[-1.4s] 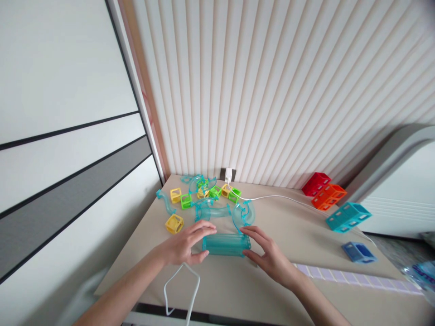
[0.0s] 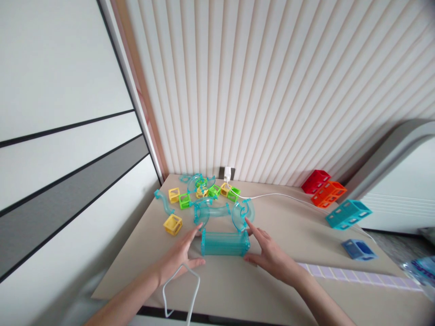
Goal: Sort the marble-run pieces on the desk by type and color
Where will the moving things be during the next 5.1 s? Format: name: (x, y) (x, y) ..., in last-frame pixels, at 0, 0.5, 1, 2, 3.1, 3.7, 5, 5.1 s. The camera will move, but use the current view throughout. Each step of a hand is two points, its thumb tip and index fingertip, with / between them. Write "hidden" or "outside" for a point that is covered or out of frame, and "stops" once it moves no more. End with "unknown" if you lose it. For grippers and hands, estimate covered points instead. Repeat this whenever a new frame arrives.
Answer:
stack of straight teal tracks: (225, 244) (225, 243) (230, 240) (269, 202) (268, 184) stops
left hand: (202, 260)/(202, 224) (202, 254)/(203, 231) (208, 250)/(210, 229) (252, 210)/(253, 198) (257, 192)/(257, 182) (257, 183)/(254, 180) unknown
right hand: (248, 256)/(245, 218) (246, 258)/(238, 224) (253, 254)/(244, 222) (285, 215)/(281, 204) (277, 189)/(276, 187) (273, 188)/(272, 185) (278, 189)/(279, 187) (278, 189)/(279, 187)

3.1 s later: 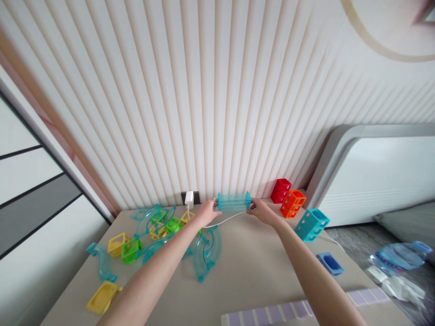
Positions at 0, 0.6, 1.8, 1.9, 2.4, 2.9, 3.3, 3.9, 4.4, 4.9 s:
wavy teal track piece: (156, 246) (156, 246) (156, 246) (156, 246) (156, 246) (156, 246) (156, 246) (156, 246) (156, 246) (159, 279)
left hand: (223, 215)/(222, 203) (224, 203)/(222, 200) unknown
right hand: (243, 208)/(243, 204) (241, 205)/(241, 201) (247, 205)/(248, 201) (247, 205)/(248, 201) (253, 201)/(253, 198) (198, 250)/(193, 247) (193, 273)/(184, 263) (184, 293)/(172, 285) (184, 288)/(177, 287) (188, 283)/(181, 275)

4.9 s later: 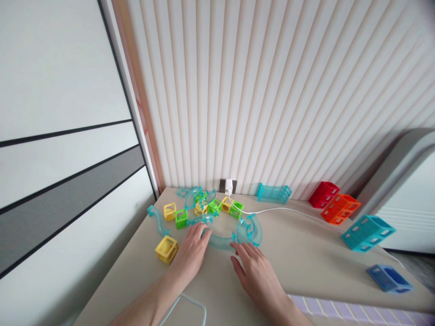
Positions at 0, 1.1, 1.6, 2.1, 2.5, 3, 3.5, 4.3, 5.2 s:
wavy teal track piece: (220, 242) (232, 247) (232, 252) (229, 253) (229, 256) (224, 256) (214, 260) (209, 265) (211, 267)
wavy teal track piece: (159, 221) (159, 222) (160, 221) (160, 217) (156, 214) (161, 216) (171, 220) (173, 215) (190, 258)
yellow cube frame: (167, 249) (167, 249) (167, 249) (175, 242) (176, 233) (184, 240) (191, 245) (186, 235) (194, 234)
curved teal track piece: (202, 221) (202, 247) stops
left hand: (199, 240)/(212, 234) (154, 204)/(148, 198) (157, 207)/(153, 207) (151, 203)/(150, 205) (142, 201)/(143, 201) (149, 201)/(147, 203) (158, 204)/(159, 210) (152, 202)/(159, 207) (187, 213)/(193, 224)
right hand: (235, 257)/(229, 248) (244, 256)/(243, 257) (242, 261)/(240, 260) (240, 262)/(238, 261) (241, 261)/(239, 261) (238, 264)/(234, 263) (235, 270)/(226, 268) (237, 279)/(221, 273) (238, 282)/(220, 276)

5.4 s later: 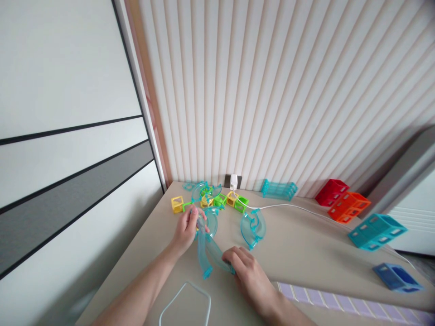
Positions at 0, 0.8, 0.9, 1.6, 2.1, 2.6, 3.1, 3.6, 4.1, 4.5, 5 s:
wavy teal track piece: (217, 254) (243, 226) (248, 219) (268, 211) (244, 226) (243, 226) (241, 224) (241, 224) (239, 230) stops
wavy teal track piece: (203, 248) (207, 235) (213, 227) (230, 211) (236, 217) (240, 218) (239, 218) stops
left hand: (197, 208)/(202, 217) (201, 198)/(202, 209) (208, 195)/(206, 204) (219, 213)/(218, 210) (221, 220)/(223, 217) (228, 224)/(225, 217) (227, 224)/(227, 219) (227, 226)/(228, 219) (225, 226)/(224, 220) (229, 228)/(226, 221) (225, 227)/(225, 221)
right hand: (237, 262)/(224, 266) (255, 239)/(253, 235) (257, 231)/(259, 231) (280, 225)/(278, 213) (258, 230)/(262, 207) (255, 228)/(259, 209) (256, 229)/(259, 210) (256, 231)/(258, 211) (258, 235)/(262, 214) (262, 232)/(260, 214) (261, 232)/(259, 214)

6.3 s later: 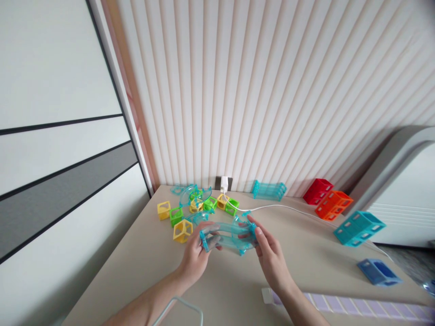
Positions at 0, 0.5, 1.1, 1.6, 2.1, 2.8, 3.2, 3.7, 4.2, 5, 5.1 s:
wavy teal track piece: (228, 237) (229, 238) (230, 239) (229, 238) (228, 237) (230, 240) (227, 234) (223, 231) (249, 217) (272, 208) (272, 207)
wavy teal track piece: (228, 228) (228, 228) (229, 228) (229, 228) (227, 227) (229, 231) (227, 227) (223, 223) (248, 211) (271, 205) (271, 204)
left hand: (216, 237)/(216, 230) (218, 238)/(217, 231) (218, 236)/(217, 229) (218, 239)/(218, 229) (217, 234)/(212, 220) (218, 237)/(217, 229) (217, 233)/(211, 220) (208, 226)/(201, 213) (218, 242)/(217, 222) (227, 256)/(239, 258) (227, 257)/(240, 259)
right hand: (257, 227)/(246, 217) (258, 228)/(248, 218) (267, 227)/(249, 221) (259, 228)/(250, 217) (259, 237)/(247, 221) (262, 241)/(247, 228) (253, 233)/(245, 226) (239, 241)/(238, 236) (263, 219)/(262, 219) (280, 206)/(280, 202) (279, 206)/(280, 201)

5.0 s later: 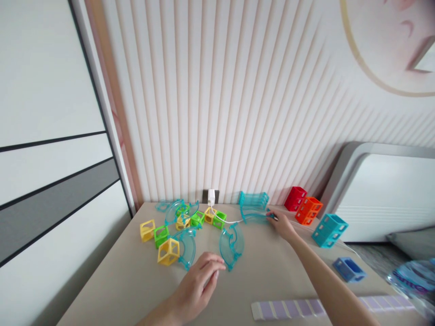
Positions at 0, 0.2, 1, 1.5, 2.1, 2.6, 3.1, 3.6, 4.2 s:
curved teal track piece: (225, 248) (225, 248) (225, 248) (221, 255) (217, 258) (214, 260) (215, 252) (212, 242) (211, 245)
curved teal track piece: (238, 243) (238, 243) (238, 243) (235, 239) (232, 250) (232, 253) (232, 245) (232, 241) (226, 246)
left hand: (215, 272)/(226, 273) (215, 274)/(227, 274) (216, 277)/(227, 278) (217, 276)/(226, 274) (222, 289)/(219, 281) (217, 293)/(224, 265) (212, 278)/(219, 272) (213, 261)/(212, 257) (208, 252)/(203, 257)
right hand: (264, 215)/(265, 211) (264, 215)/(264, 210) (227, 252)/(225, 239) (227, 260)/(221, 253) (230, 269)/(225, 254) (233, 271)/(224, 258) (236, 266)/(227, 253) (243, 268)/(231, 251) (237, 271)/(230, 258)

